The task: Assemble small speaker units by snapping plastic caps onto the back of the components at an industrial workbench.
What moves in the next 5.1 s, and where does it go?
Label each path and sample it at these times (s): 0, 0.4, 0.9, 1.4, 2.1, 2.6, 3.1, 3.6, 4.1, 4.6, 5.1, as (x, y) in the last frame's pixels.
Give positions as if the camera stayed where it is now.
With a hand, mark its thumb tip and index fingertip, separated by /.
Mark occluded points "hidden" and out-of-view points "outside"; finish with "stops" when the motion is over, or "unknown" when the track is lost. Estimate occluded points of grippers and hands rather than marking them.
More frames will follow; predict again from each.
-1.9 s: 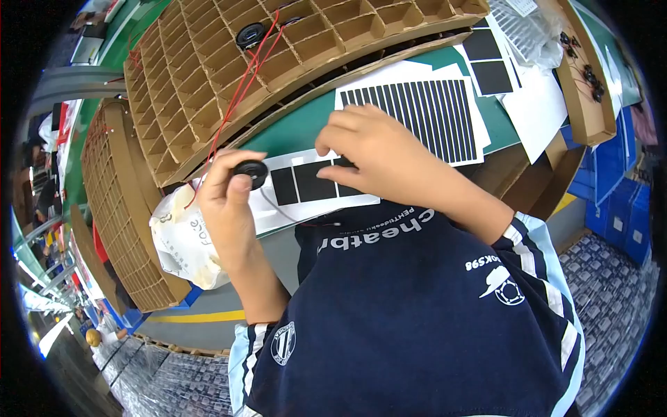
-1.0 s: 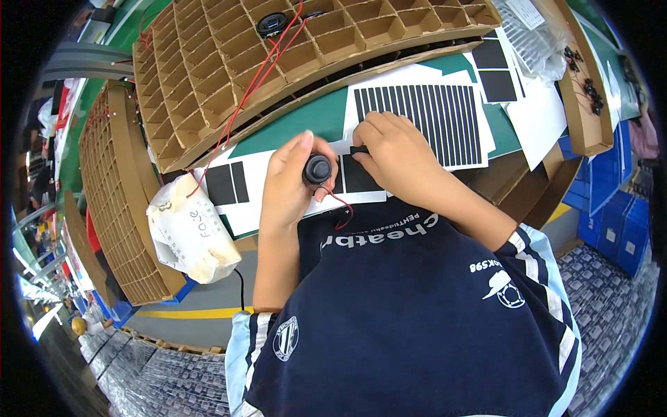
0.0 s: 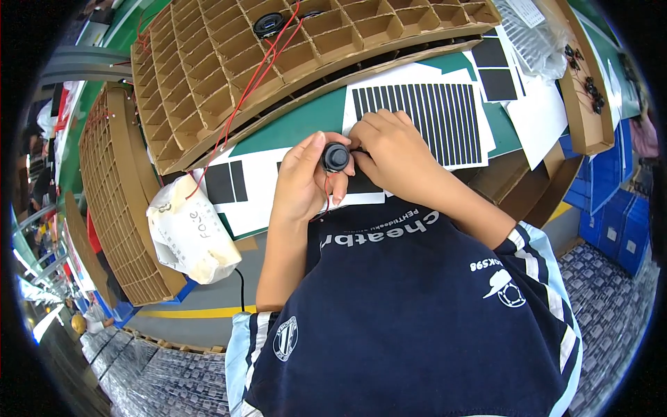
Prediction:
round black speaker with red wire: (336, 157) (337, 154) (338, 154) (336, 152) (345, 153) (345, 154) (348, 155) (350, 158) (350, 160) (313, 114) (481, 114)
left hand: (314, 134)/(345, 142) (317, 132)/(349, 141) (319, 131)/(350, 142) (315, 128)/(351, 140) (329, 133)/(353, 139) (332, 137)/(350, 141) unknown
right hand: (362, 151)/(363, 145) (363, 140)/(368, 137) (372, 133)/(372, 130) (379, 139)/(378, 132) (368, 151)/(372, 130) (364, 153)/(368, 133) (366, 153)/(369, 135) (365, 157)/(369, 139) (364, 160)/(376, 133) (402, 174)/(392, 173) (531, 121)/(521, 138)

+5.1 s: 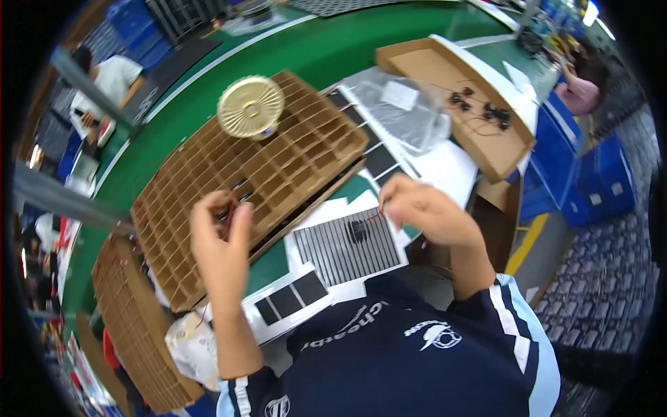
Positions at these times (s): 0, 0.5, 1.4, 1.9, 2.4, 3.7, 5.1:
round black speaker with red wire: (222, 214) hidden hidden hidden (290, 284) (300, 290) (293, 288)
round black speaker with red wire: (239, 185) (239, 185) (235, 181) (233, 178) (319, 263) (316, 267) (302, 257)
small black foam patch: hidden hidden (380, 186) (363, 197) (354, 211) hidden (335, 222)
left hand: (245, 207)/(227, 196) (233, 198)/(229, 191) (232, 182)/(223, 182) (218, 168)/(215, 185) (303, 240)/(315, 241) (303, 255)/(319, 235) (287, 253)/(305, 240)
right hand: (394, 215)/(399, 227) (477, 141)/(479, 124) (389, 192)/(379, 176) (368, 204)/(359, 182) (356, 217)/(351, 207) (343, 237)/(337, 227) (338, 229)/(339, 226)

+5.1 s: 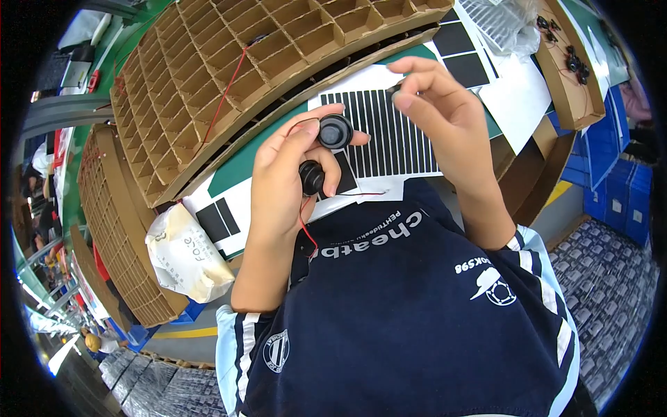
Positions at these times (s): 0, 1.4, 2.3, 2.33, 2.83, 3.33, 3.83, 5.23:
round black speaker with red wire: (335, 132) (356, 120) (377, 130) (379, 126) (382, 125) (385, 123) (394, 124) (334, 173)
thin black foam strip: hidden hidden (451, 132) (451, 132) (451, 132) (450, 134) (493, 118) (339, 167)
left hand: (311, 124)/(341, 109) (344, 121)/(320, 93) (391, 140)/(381, 110) (393, 138)/(382, 110) (403, 141)/(395, 115) (398, 136)/(386, 117) (404, 138)/(399, 115) (319, 155)/(336, 120)
right hand: (400, 102)/(399, 98) (363, 146)/(354, 110) (450, 103)/(450, 87) (450, 103)/(450, 88) (449, 103)/(453, 93) (450, 106)/(450, 93) (519, 99)/(518, 94) (357, 162)/(352, 132)

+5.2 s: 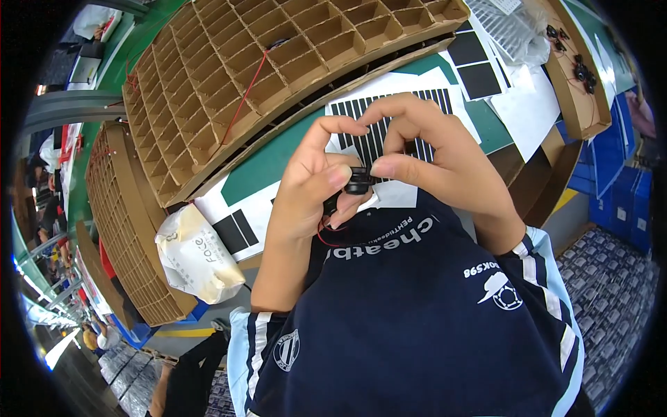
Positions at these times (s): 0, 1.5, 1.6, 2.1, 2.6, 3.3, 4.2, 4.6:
round black speaker with red wire: hidden (332, 211) (331, 209) (332, 195) (330, 206) (325, 200) (328, 206) (324, 201)
round black speaker with red wire: (356, 180) (353, 160) (351, 159) (345, 150) (344, 160) (346, 157) (345, 162) (343, 156)
thin black foam strip: (361, 174) (357, 163) (354, 171) (356, 161) (346, 171) (359, 164) (350, 172) (349, 162)
left hand: (344, 162)/(358, 127) (321, 150)/(344, 141) (325, 147)/(349, 138) (328, 137)/(335, 131) (315, 138)/(340, 144) (328, 140)/(352, 137) (326, 149)/(334, 139) (310, 138)/(325, 142)
right hand: (379, 169)/(374, 140) (382, 168)/(390, 160) (378, 173)/(388, 163) (372, 181)/(383, 166) (363, 174)/(379, 156) (366, 183)/(385, 162) (374, 182)/(383, 170) (370, 167)/(380, 156)

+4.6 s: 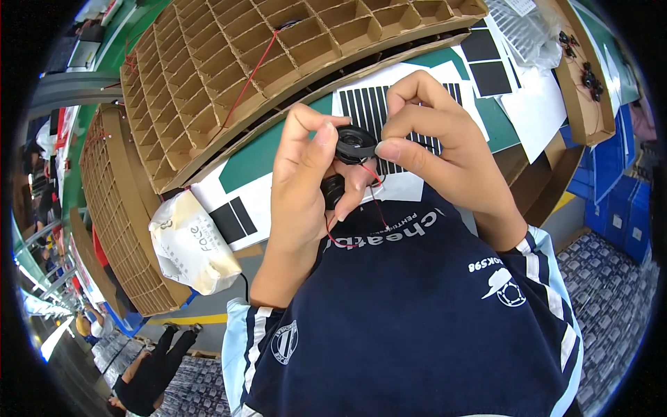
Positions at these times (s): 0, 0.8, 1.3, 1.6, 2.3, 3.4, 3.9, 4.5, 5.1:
round black speaker with red wire: (332, 191) (333, 183) (334, 178) (342, 187) (346, 205) (364, 185) (357, 180) (354, 174) (352, 169)
round black speaker with red wire: (354, 145) (359, 141) (351, 129) (363, 145) (372, 175) (393, 151) (383, 150) (377, 143) hidden
thin black foam strip: (360, 151) (364, 145) (362, 140) (367, 157) (401, 167) hidden hidden hidden hidden
left hand: (321, 123)/(335, 129) (332, 117)/(356, 122) (329, 114)/(331, 112) (329, 121)/(355, 126) (322, 147)/(359, 137) (416, 179)/(374, 125) (410, 180)/(364, 136) (376, 143)/(339, 81) (364, 181)/(359, 145)
right hand: (382, 157)/(392, 147) (383, 156)/(388, 147) (391, 156)/(398, 149) (390, 164)/(399, 153) (412, 184)/(400, 155) (410, 94)/(360, 140) (392, 118)/(353, 140) (373, 184)/(354, 137) unknown

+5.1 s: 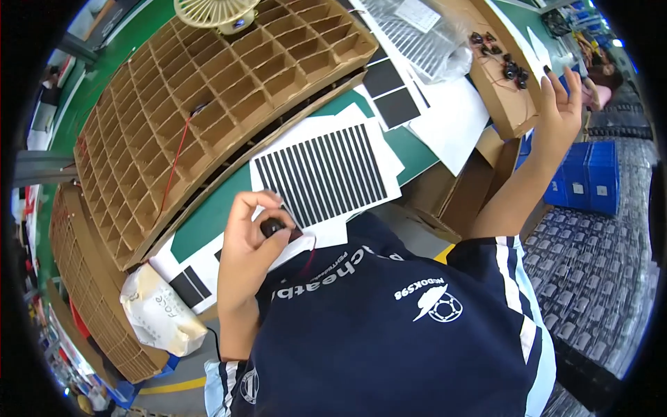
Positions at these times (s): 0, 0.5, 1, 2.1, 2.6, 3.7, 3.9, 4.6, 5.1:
round black speaker with red wire: (274, 228) (284, 237) (280, 218) (273, 225) (282, 224) (284, 223) (285, 223) (313, 197) (316, 187)
small black foam patch: (547, 70) (363, 132) (308, 190) (305, 208) (296, 220) hidden hidden hidden hidden
left hand: (288, 236)/(276, 206) (278, 211)/(282, 218) (272, 221)/(272, 199) (244, 217)/(270, 196) (262, 220)/(273, 204) (257, 211)/(276, 204) (259, 212)/(276, 207) (310, 196)/(310, 181) (326, 192)/(316, 175)
right hand: (542, 74)/(561, 67) (375, 131)/(369, 123) (330, 180)/(322, 172) (313, 208)/(309, 201) (305, 216)/(303, 218) (296, 212)/(295, 219) (296, 212)/(296, 216) (375, 134)/(375, 121) (373, 134)/(379, 119)

